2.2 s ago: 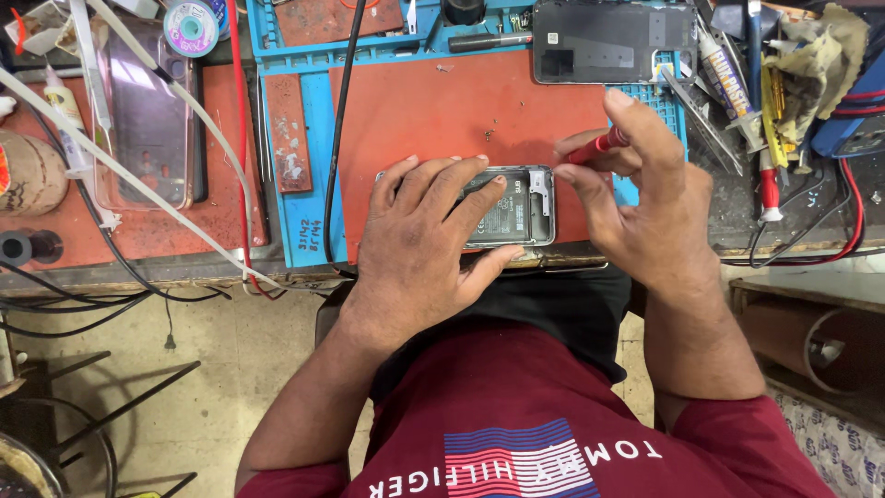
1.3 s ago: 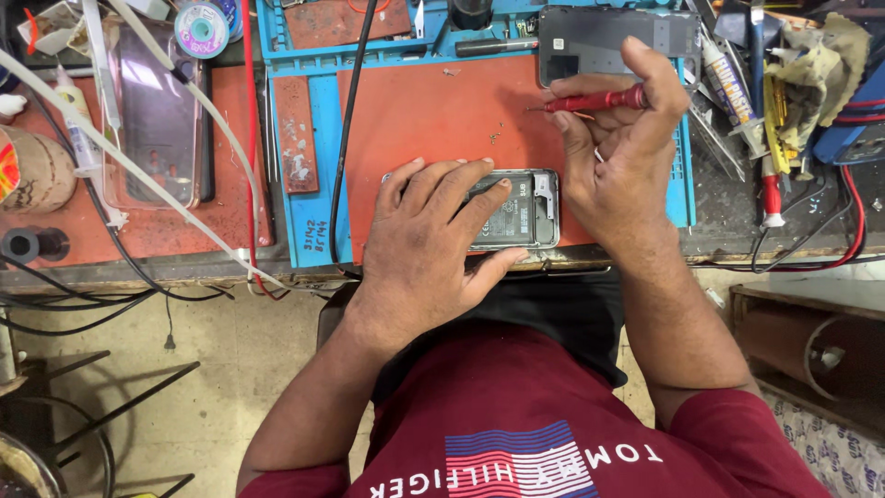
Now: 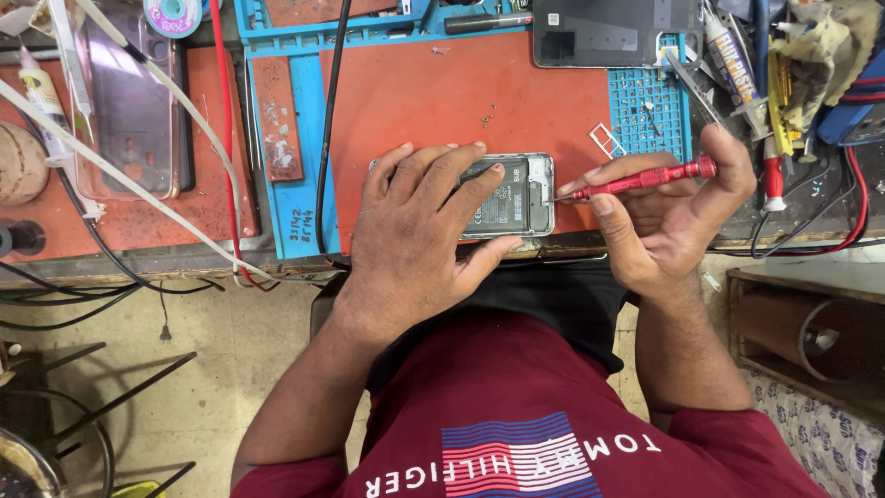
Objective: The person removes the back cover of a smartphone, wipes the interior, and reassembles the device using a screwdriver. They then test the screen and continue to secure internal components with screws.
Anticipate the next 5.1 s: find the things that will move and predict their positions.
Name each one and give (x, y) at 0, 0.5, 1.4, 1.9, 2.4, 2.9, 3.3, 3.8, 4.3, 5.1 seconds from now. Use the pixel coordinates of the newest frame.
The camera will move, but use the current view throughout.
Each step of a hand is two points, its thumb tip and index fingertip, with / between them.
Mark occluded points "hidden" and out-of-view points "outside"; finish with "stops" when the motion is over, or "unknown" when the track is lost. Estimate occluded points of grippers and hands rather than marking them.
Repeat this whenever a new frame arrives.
opened smartphone with exposed battery: (467, 196) (467, 196) (467, 196) (463, 195) (464, 193) (462, 194) (467, 202) (510, 297) (487, 353) (495, 323)
red precision screwdriver: (639, 181) (640, 182) (585, 187) (585, 187) (591, 189) (594, 183) (618, 244) (613, 298) (612, 382) (614, 350)
left hand: (513, 245)/(494, 173) (513, 245)/(493, 172) (514, 247)/(493, 171) (512, 243)/(491, 169) (511, 242)/(492, 168) (475, 249)/(478, 154) (458, 243)/(483, 143) (539, 341)/(511, 255) (519, 376)/(496, 345) (524, 335)/(506, 319)
right hand: (599, 193)/(699, 138) (596, 196)/(697, 139) (545, 205)/(586, 149) (562, 197)/(593, 142) (563, 204)/(604, 149) (566, 197)/(610, 131) (581, 240)/(592, 205) (548, 302)/(550, 284) (533, 375)/(540, 348) (543, 339)/(541, 317)

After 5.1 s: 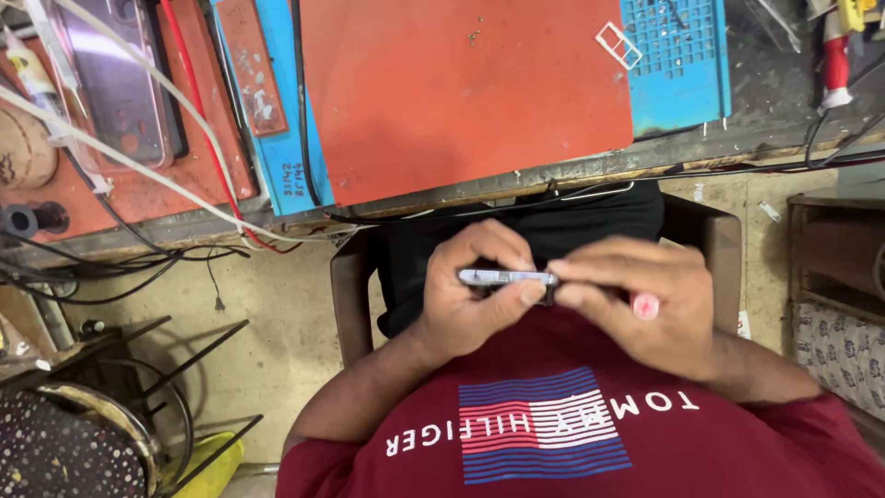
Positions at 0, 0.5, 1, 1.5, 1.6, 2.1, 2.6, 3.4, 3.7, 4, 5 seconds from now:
opened smartphone with exposed battery: (507, 279) (516, 261) (530, 241) (394, 150) (385, 132) (402, 130) (408, 138) (408, 145) stops
red precision screwdriver: (643, 304) (614, 240) (643, 234) (507, 106) (504, 102) (749, 205) (684, 50) (646, 63) (572, 47) (565, 49) (556, 58)
left hand: (537, 291)/(519, 275) (526, 224)/(515, 223) (543, 287)/(517, 213) (423, 217)/(333, 99) (416, 194)/(319, 72) (415, 182)/(358, 80) (421, 196)/(366, 95) (419, 203)/(375, 112) (418, 203)/(369, 113) (418, 201)/(370, 115) (469, 181)/(452, 117)
right hand: (563, 295)/(559, 271) (555, 246)/(549, 236) (573, 233)/(563, 222) (512, 101)/(458, 25) (507, 98)/(454, 25) (708, 125)/(680, 73) (616, 71)/(709, 11) (588, 83)/outside (526, 76)/outside (524, 81)/outside (515, 89)/outside

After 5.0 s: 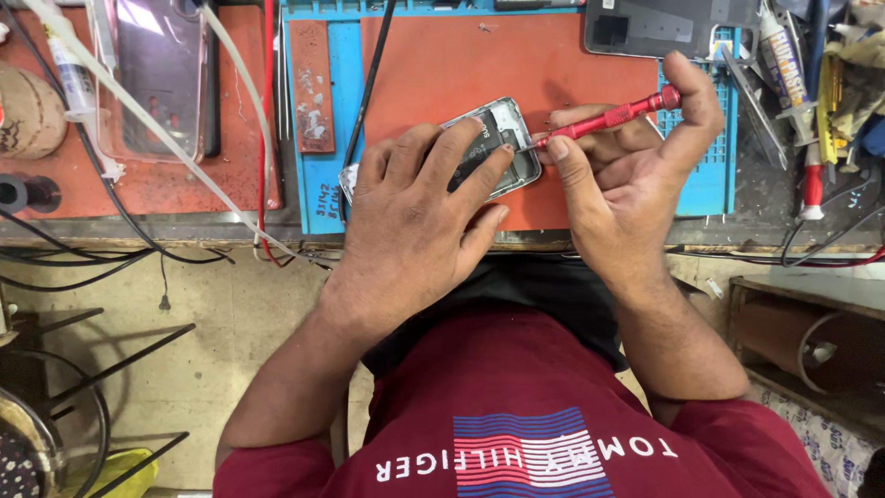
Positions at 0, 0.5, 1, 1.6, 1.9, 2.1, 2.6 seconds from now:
red precision screwdriver: (606, 120) (609, 124) (604, 130) (605, 129) (601, 133) (548, 142) (552, 129)
left hand: (502, 215)/(503, 153) (504, 214)/(502, 153) (500, 207)/(505, 156) (495, 207)/(497, 146) (481, 216)/(459, 125) (452, 232)/(403, 119) (445, 241)/(371, 119)
right hand: (559, 138)/(671, 75) (565, 141)/(675, 85) (559, 141)/(662, 93) (562, 141)/(666, 93) (552, 147)/(646, 99) (523, 155)/(566, 108) (526, 141)/(562, 82)

